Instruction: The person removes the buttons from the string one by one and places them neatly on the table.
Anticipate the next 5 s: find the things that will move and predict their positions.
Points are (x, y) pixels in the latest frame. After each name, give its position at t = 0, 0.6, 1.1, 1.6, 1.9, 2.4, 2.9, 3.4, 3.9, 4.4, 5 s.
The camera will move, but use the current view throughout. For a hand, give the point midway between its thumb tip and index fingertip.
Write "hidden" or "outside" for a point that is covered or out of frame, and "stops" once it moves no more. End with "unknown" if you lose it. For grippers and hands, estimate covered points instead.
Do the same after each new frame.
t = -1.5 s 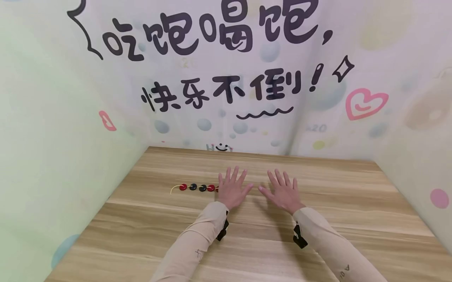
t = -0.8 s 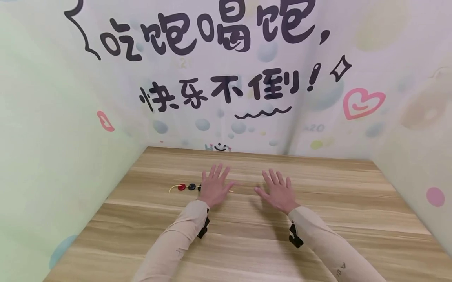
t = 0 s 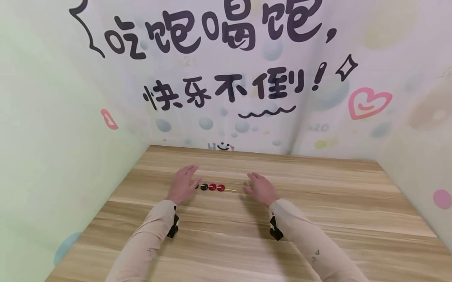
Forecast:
yellow string: (208, 187) (208, 187) (198, 184) (198, 183) (197, 184) (202, 186) (211, 188) (224, 189) (243, 189) (257, 191) (258, 191)
red button: (185, 186) (185, 186) (185, 186) (184, 185) (185, 185) (186, 187) (193, 189) (207, 188) (224, 189) (239, 191) (241, 191)
black button: (196, 186) (196, 186) (196, 186) (195, 185) (194, 185) (196, 186) (204, 188) (218, 188) (236, 189) (250, 190) (253, 191)
black button: (204, 186) (204, 186) (204, 186) (204, 186) (204, 186) (206, 187) (216, 188) (229, 189) (247, 190) (261, 191) (264, 192)
red button: (213, 186) (213, 186) (213, 186) (212, 186) (212, 186) (215, 187) (225, 188) (238, 188) (256, 190) (270, 192) (273, 191)
red button: (221, 188) (221, 188) (221, 188) (221, 187) (221, 187) (224, 188) (234, 188) (248, 188) (266, 190) (280, 192) (283, 192)
left hand: (199, 171) (183, 179) (175, 186) (174, 189) (174, 190) (173, 190) (181, 186) (195, 185) (212, 186) (226, 188) (230, 188)
right hand: (245, 180) (233, 184) (231, 188) (230, 190) (231, 191) (234, 190) (243, 186) (259, 187) (277, 190) (292, 192) (293, 193)

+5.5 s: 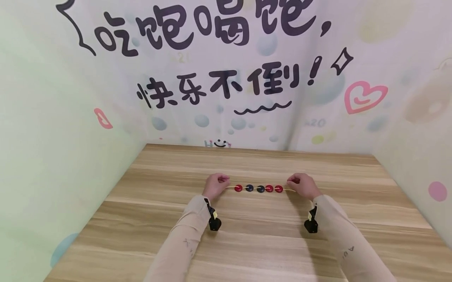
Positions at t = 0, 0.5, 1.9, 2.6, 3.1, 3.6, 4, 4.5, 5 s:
yellow string: (255, 188) (254, 188) (244, 186) (241, 184) (246, 184) stops
red button: (239, 188) (239, 188) (240, 186) (245, 184) (243, 181) (240, 182) (230, 180) (218, 180) (215, 185)
left hand: (228, 181) (234, 185) (236, 183) (239, 182) (244, 181) (242, 183) (231, 181) (220, 180) (216, 185)
right hand: (287, 182) (256, 181) (240, 185) (244, 184) (244, 181) (246, 182) (249, 182) stops

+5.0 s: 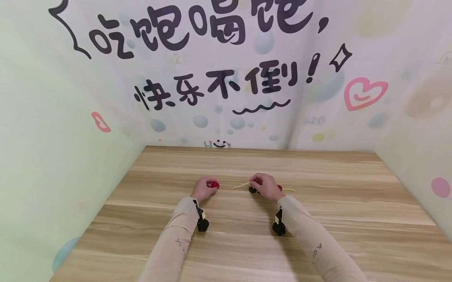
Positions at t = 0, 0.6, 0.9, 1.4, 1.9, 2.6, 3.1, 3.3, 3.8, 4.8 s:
left hand: (217, 185) (225, 181) (241, 183) (244, 183) (240, 181) (245, 182) (244, 185) (244, 184) (243, 184) (239, 185)
right hand: (249, 182) (249, 182) (248, 182) (248, 182) (245, 186) (245, 183) (247, 184) (247, 187) (247, 191) (250, 192)

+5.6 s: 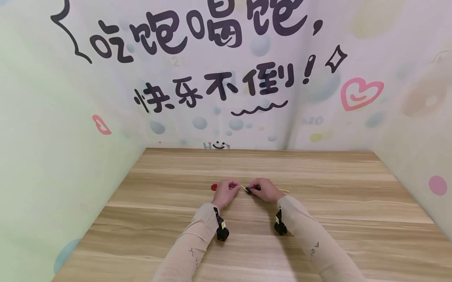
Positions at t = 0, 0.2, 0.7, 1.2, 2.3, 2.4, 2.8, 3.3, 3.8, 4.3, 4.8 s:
black button: (249, 190) (248, 191) (250, 187) (249, 188) (249, 184) (248, 183) (237, 182) (223, 180) (210, 181) (207, 186) (206, 186)
left hand: (240, 186) (241, 186) (241, 188) (242, 185) (250, 183) (248, 184) (238, 182) (224, 180) (212, 181) (208, 186) (208, 187)

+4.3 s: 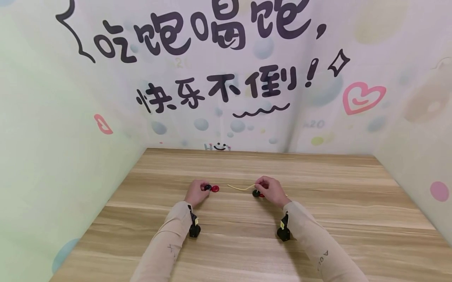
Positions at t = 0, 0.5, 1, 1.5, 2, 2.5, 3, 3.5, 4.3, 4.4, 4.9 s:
left hand: (209, 188) (209, 188) (225, 184) (250, 187) (252, 185) (250, 186) (254, 190) (252, 187) stops
right hand: (254, 186) (254, 186) (253, 187) (252, 186) (254, 188) (254, 187) (254, 188) (255, 192) stops

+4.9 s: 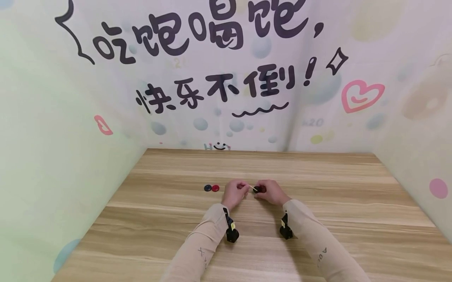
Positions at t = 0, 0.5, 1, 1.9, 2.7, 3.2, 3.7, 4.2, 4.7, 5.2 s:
yellow string: (252, 187) (253, 188) (251, 188) (253, 187) (251, 184) (246, 182) (240, 182) (242, 188) stops
black button: (256, 190) (256, 190) (255, 189) (255, 186) (242, 180) (228, 177) (214, 176) (202, 183) (200, 187) (200, 187)
left hand: (248, 186) (249, 186) (248, 187) (255, 187) (244, 181) (230, 177) (215, 177) (203, 183) stops
right hand: (254, 194) (257, 193) (254, 189) (255, 185) (257, 185) stops

